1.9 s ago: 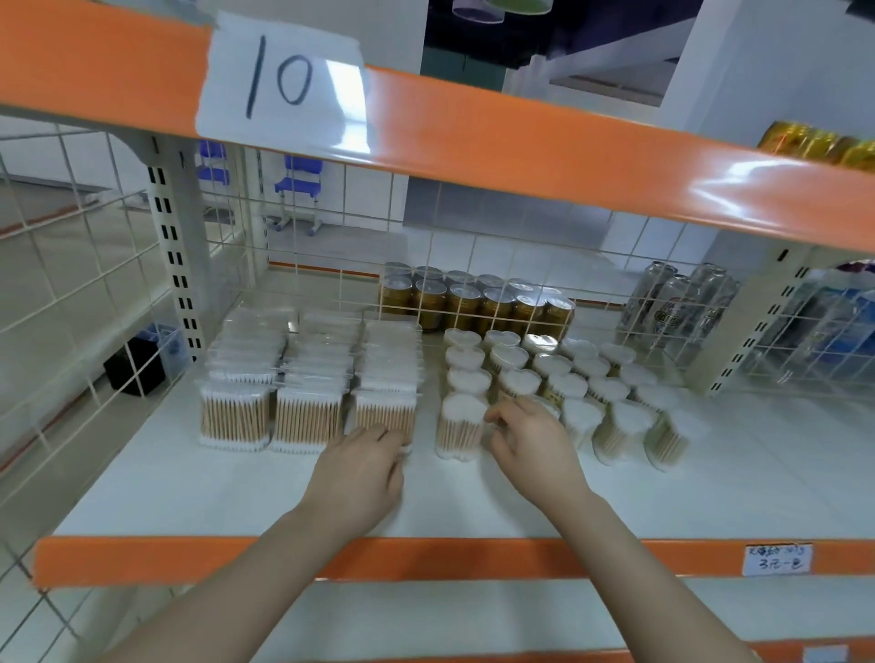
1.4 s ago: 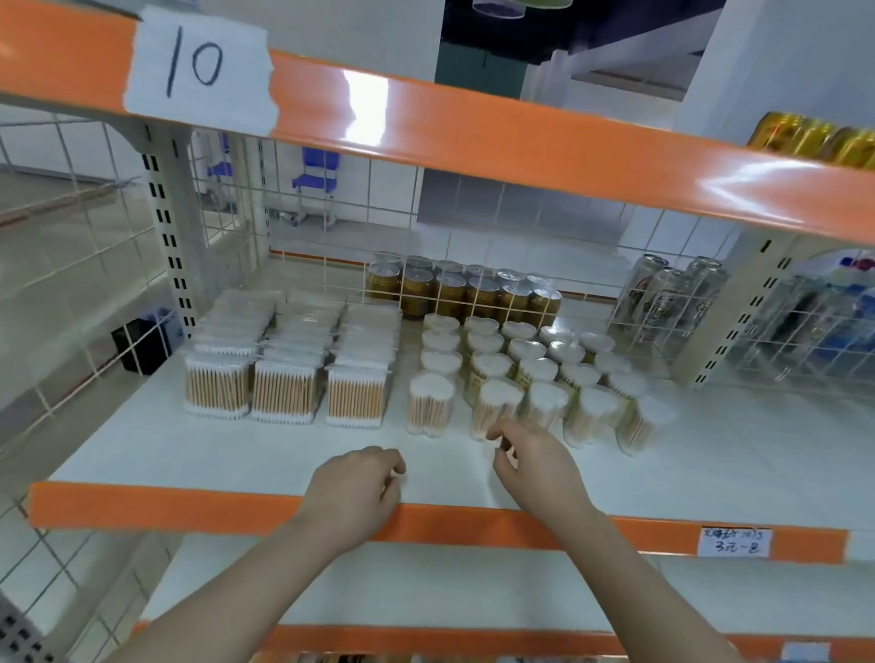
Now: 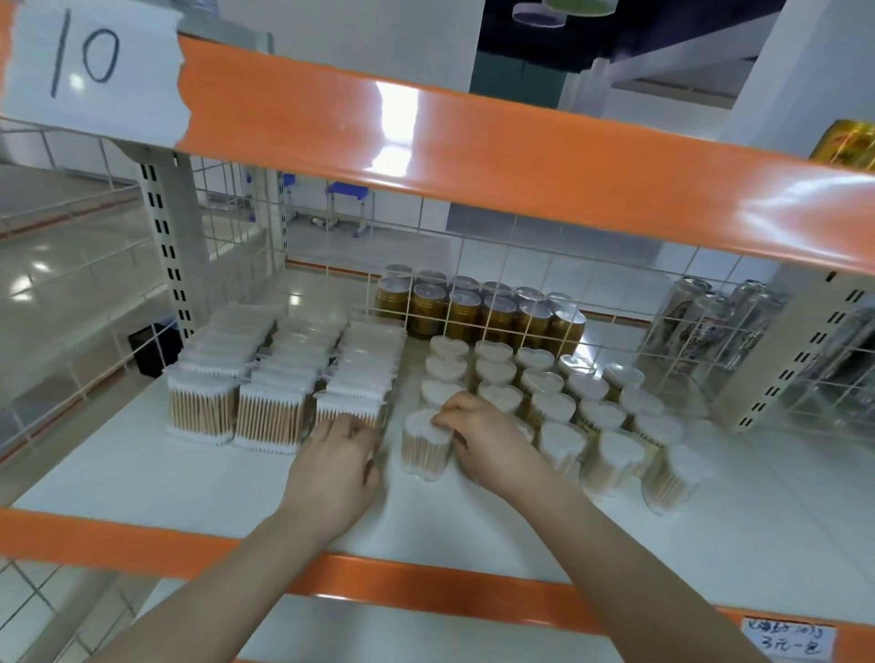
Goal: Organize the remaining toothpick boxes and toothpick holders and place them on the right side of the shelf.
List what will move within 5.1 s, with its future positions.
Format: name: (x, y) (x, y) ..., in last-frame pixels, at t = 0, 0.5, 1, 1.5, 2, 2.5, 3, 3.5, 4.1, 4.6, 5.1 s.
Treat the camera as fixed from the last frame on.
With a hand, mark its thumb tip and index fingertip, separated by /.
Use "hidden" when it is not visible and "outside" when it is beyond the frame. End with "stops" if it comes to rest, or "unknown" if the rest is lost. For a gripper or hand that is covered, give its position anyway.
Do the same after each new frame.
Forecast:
heart-shaped clear toothpick holder: (425, 444) (413, 443) (409, 441) (421, 443) (420, 452) (415, 443) (413, 433) (454, 429) stops
heart-shaped clear toothpick holder: (521, 432) (521, 432) (521, 432) (521, 432) (521, 432) (521, 432) (521, 432) (521, 432) (521, 432) (495, 456) (493, 459)
left hand: (364, 471)/(372, 451) (351, 444)/(360, 423) (386, 451)/(380, 433) (413, 437)/(402, 421) (373, 451)/(378, 433) (351, 487)/(364, 432) (362, 458)/(374, 422) (422, 456)/(431, 443) (479, 477)/(490, 464) (462, 458)/(474, 436) (425, 477)/(438, 434)
right hand: (456, 427)/(428, 407) (429, 431)/(423, 418) (453, 426)/(419, 394) (459, 429)/(437, 410) (449, 444)/(434, 421) (438, 439)/(428, 412) (429, 435)/(431, 403) (549, 443)/(528, 413) (544, 454)/(531, 412) (539, 475)/(517, 454) (532, 441)/(480, 414)

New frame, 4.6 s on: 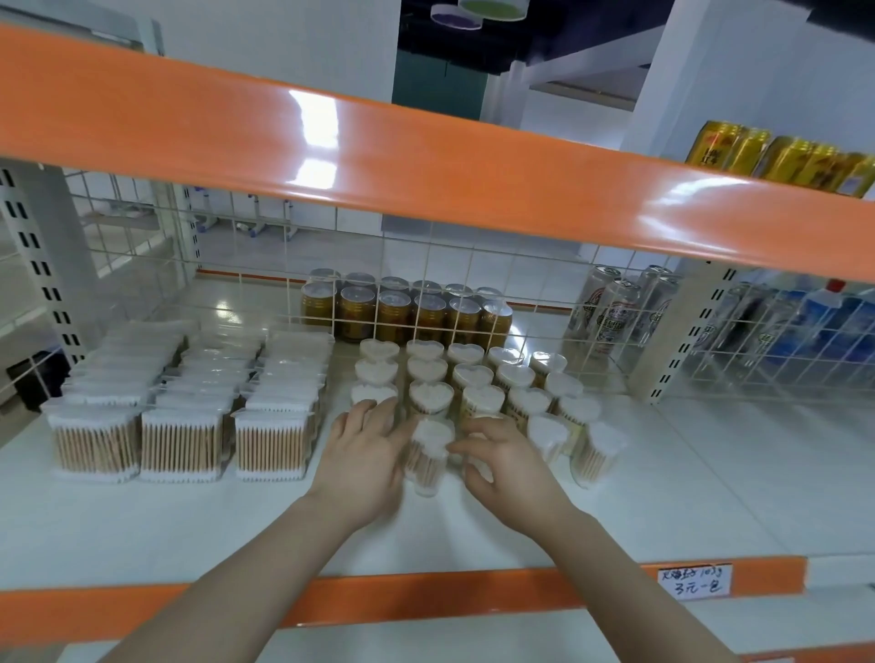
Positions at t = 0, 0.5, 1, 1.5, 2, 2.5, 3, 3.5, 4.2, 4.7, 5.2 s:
heart-shaped clear toothpick holder: (428, 455) (424, 457) (431, 469) (425, 458) (422, 451) (421, 448) (439, 429) stops
heart-shaped clear toothpick holder: hidden hidden hidden hidden hidden hidden (484, 449) (487, 466) (494, 483) (499, 489) (491, 482)
left hand: (394, 462)/(407, 437) (359, 486)/(370, 440) (356, 496)/(371, 440) (355, 493)/(373, 442) (354, 498)/(372, 442) (356, 501)/(369, 446) (404, 468)/(416, 447) (435, 475)/(444, 468) (452, 491)/(457, 489) (472, 521)/(479, 487) (462, 500)/(466, 469)
right hand: (471, 468)/(449, 450) (463, 435)/(411, 415) (443, 461)/(422, 419) (432, 447)/(411, 409) (440, 443)/(416, 406) (439, 438)/(424, 409) (505, 436)/(485, 402) (512, 454)/(496, 428) (509, 469)/(484, 427) (533, 476)/(487, 427) (499, 484)/(490, 429)

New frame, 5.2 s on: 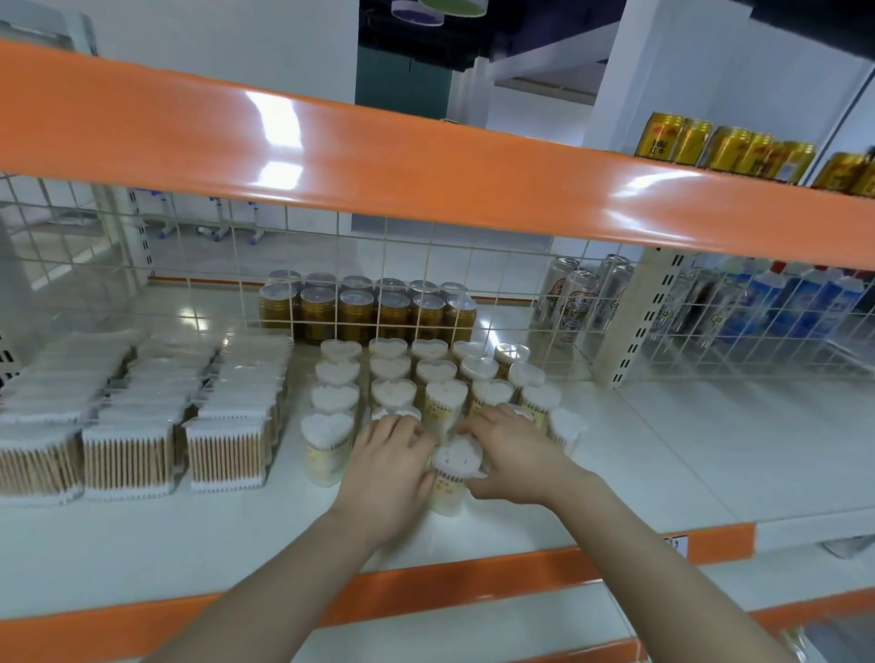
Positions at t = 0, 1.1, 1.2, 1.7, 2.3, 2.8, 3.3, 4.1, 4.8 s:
heart-shaped clear toothpick holder: (453, 474) (446, 442) (445, 443) (458, 431) stops
heart-shaped clear toothpick holder: hidden hidden hidden (495, 440) (504, 439) (501, 452) (511, 451) stops
left hand: (426, 494)/(429, 464) (395, 457)/(403, 460) (397, 459)/(405, 462) (393, 462)/(402, 447) (432, 466)/(440, 456) (452, 456)/(454, 454) (509, 469)/(485, 466) (480, 472)/(483, 448) (463, 447)/(460, 441)
right hand: (462, 475)/(452, 422) (458, 437)/(449, 404) (457, 439)/(450, 406) (504, 439)/(490, 396) (526, 447)/(505, 416) (532, 457)/(508, 431) (532, 429)/(501, 410) (539, 446)/(523, 431) (522, 452)/(508, 423)

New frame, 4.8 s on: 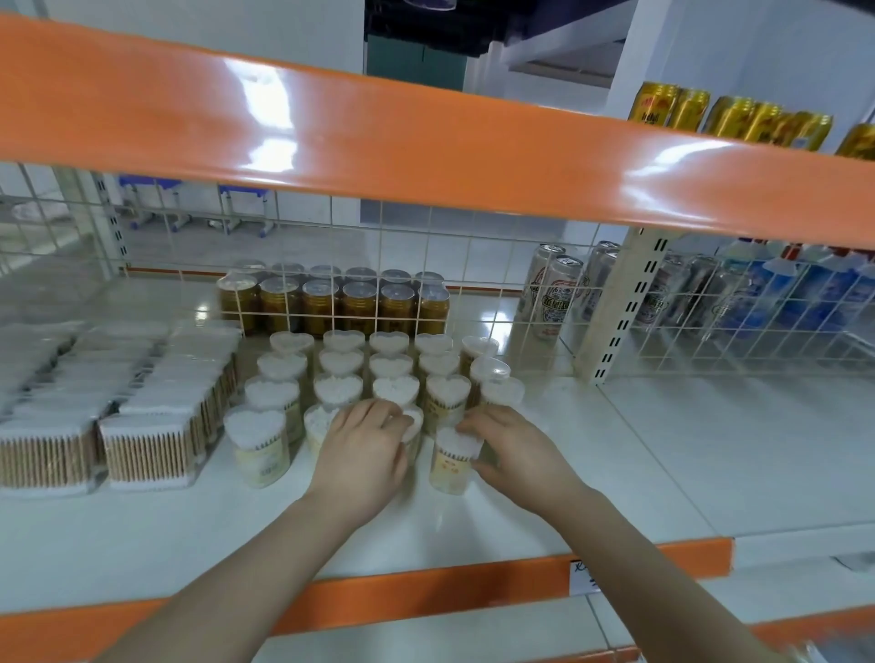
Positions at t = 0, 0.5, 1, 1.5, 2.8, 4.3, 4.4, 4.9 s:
heart-shaped clear toothpick holder: (454, 458) (452, 443) (449, 441) (451, 439) (464, 434) stops
heart-shaped clear toothpick holder: hidden hidden hidden hidden (535, 456) (524, 444) stops
left hand: (396, 450)/(401, 442) (382, 475)/(399, 449) (379, 489)/(404, 445) (386, 479)/(404, 450) (455, 485)/(469, 451) (442, 490)/(461, 437) stops
right hand: (469, 455)/(457, 423) (474, 437)/(460, 410) (467, 434)/(455, 406) (468, 434)/(454, 401) (535, 449)/(519, 419) (525, 446)/(522, 411) (521, 447)/(519, 413) (529, 446)/(523, 414)

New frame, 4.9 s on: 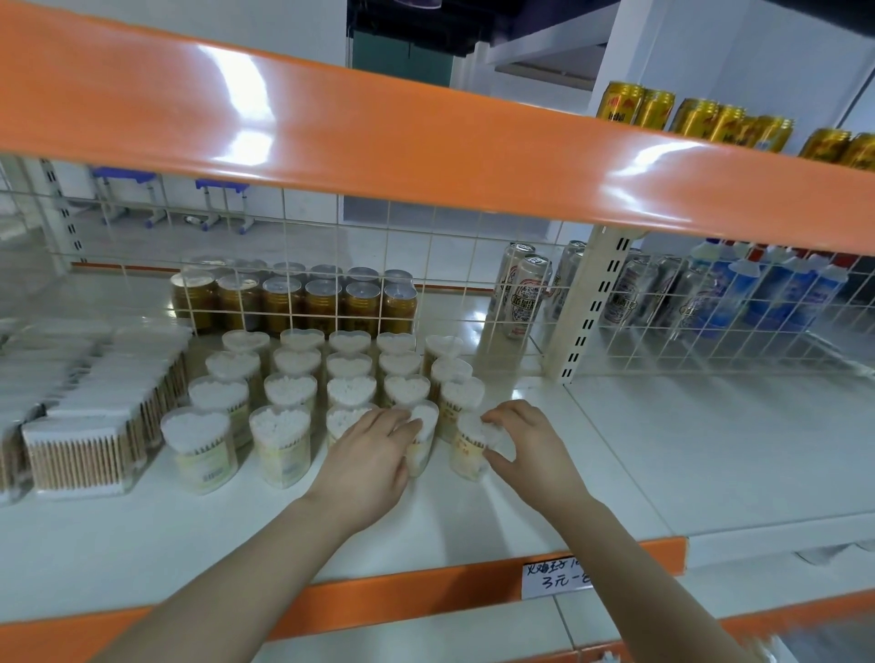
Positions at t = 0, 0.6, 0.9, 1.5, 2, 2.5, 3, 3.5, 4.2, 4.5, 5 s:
left hand: (400, 493)/(420, 442) (393, 495)/(415, 442) (402, 451)/(417, 408) (401, 504)/(419, 469) (384, 532)/(398, 512) (387, 507)/(405, 480) (391, 497)/(405, 464) (338, 535)/(351, 491) (164, 550)/(197, 498) (50, 554)/(98, 499) outside/(2, 492)
right hand: (486, 446)/(481, 414) (483, 443)/(478, 411) (483, 445)/(478, 413) (508, 450)/(499, 406) (489, 444)/(485, 409) (482, 440)/(481, 413) (502, 444)/(494, 417) (456, 470)/(440, 452) (305, 465)/(293, 451) (203, 462)/(190, 444) (102, 451)/(102, 405)

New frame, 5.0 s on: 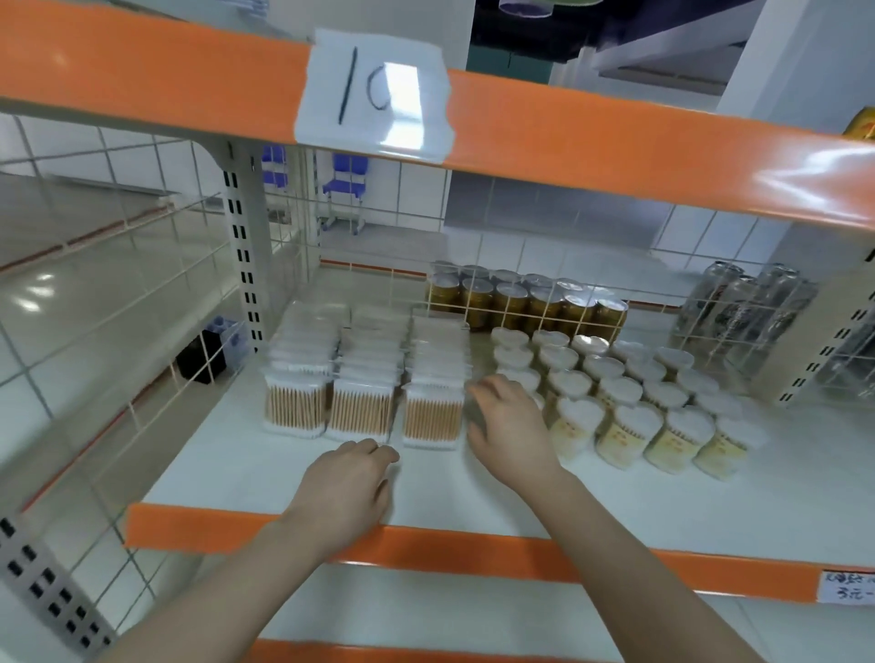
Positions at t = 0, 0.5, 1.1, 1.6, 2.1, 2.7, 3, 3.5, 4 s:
cotton swab pack with green label: (432, 417) (427, 418) (436, 423) (436, 427) (431, 436) (422, 437) (424, 435) (425, 436) (437, 445)
left hand: (391, 464)/(406, 435) (369, 459)/(388, 431) (368, 458)/(385, 431) (389, 458)/(385, 426) (387, 510)/(389, 465) (381, 423)/(382, 399) (381, 435)/(380, 452) (385, 437)/(382, 421) (402, 440)/(404, 416)
right hand: (475, 414)/(464, 379) (456, 416)/(449, 384) (457, 411)/(447, 388) (466, 397)/(455, 384) (471, 407)/(456, 399) (457, 453)/(446, 430) (456, 428)/(457, 403) (455, 430)/(449, 406) (454, 415)/(443, 398)

